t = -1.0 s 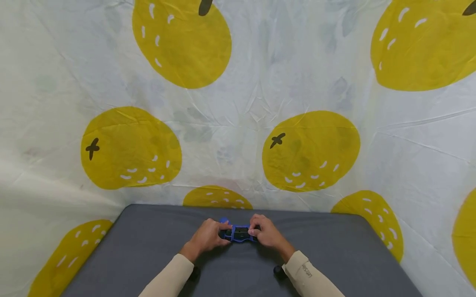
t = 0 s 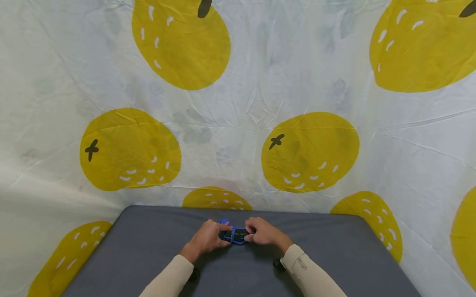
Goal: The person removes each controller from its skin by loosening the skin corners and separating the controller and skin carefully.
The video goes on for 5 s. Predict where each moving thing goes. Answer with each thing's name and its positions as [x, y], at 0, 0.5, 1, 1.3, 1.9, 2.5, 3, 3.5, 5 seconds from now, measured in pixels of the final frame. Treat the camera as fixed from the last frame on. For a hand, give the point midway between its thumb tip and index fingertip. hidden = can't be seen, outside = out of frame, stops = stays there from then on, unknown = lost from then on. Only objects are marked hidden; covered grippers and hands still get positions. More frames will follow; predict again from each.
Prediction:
right hand: [253, 238] [254, 238] [255, 238] [254, 236] [259, 230] [266, 233] [266, 236] [263, 238] [269, 241]

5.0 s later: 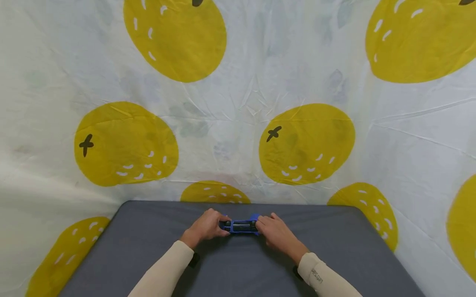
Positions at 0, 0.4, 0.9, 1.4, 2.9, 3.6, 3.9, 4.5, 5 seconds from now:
right hand: [268, 233] [263, 231] [252, 230] stops

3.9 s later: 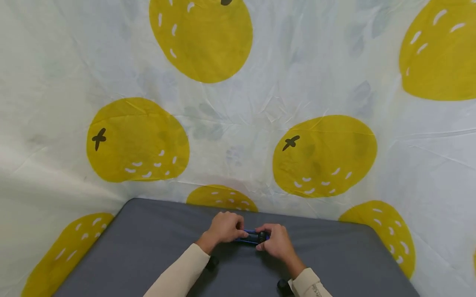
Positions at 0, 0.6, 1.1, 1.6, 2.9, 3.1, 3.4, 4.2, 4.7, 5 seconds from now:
left hand: [249, 235] [247, 237] [248, 234] [246, 234] [247, 235] [248, 236] [239, 234] [233, 232] [244, 234] [244, 231]
right hand: [259, 242] [259, 244] [259, 241] [259, 241] [260, 236] [260, 236] [261, 236] [260, 236] [263, 235] [264, 231]

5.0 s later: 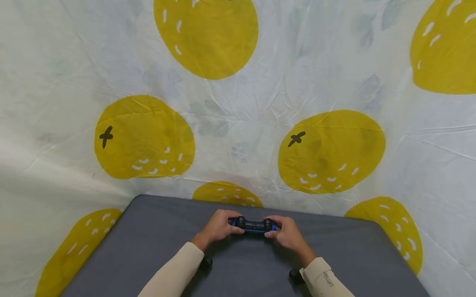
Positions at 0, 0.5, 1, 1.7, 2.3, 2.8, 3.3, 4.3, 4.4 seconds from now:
blue silicone controller skin: [254, 231] [255, 226] [256, 228] [258, 226] [260, 223] [259, 222] stops
left hand: [250, 227] [250, 221] [249, 221] [250, 216] [251, 211] [251, 208] stops
right hand: [269, 228] [270, 223] [272, 223] [277, 219] [281, 216] [282, 211] [281, 209] stops

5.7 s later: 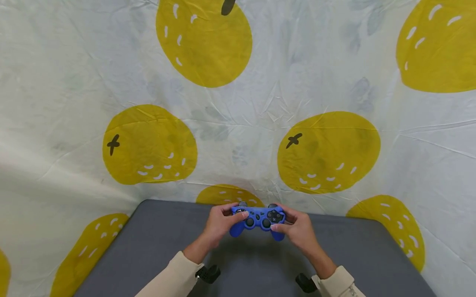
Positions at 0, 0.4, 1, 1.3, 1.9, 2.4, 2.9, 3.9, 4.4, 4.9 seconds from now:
black game controller: [258, 217] [259, 217] [257, 220] [256, 221] [255, 223] [255, 225] [254, 228] [253, 235] stops
blue silicone controller skin: [258, 219] [259, 219] [257, 222] [256, 223] [255, 225] [255, 227] [254, 230] [253, 236] stops
left hand: [249, 209] [250, 214] [248, 217] [248, 218] [247, 221] [247, 224] [246, 226] [246, 232] stops
right hand: [277, 215] [279, 215] [278, 218] [276, 220] [275, 222] [274, 225] [273, 228] [272, 236] stops

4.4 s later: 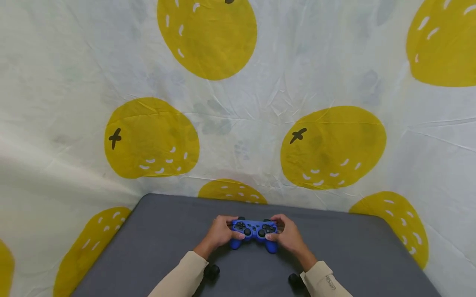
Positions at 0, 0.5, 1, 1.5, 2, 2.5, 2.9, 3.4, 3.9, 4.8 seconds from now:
blue silicone controller skin: [254, 231] [254, 230] [254, 230] [254, 230] [253, 230] [253, 230] [252, 231] [252, 233] [248, 232] [241, 233]
right hand: [273, 230] [273, 231] [271, 231] [272, 233] [270, 237] [270, 234] [265, 227] [265, 232] [255, 226] [252, 231]

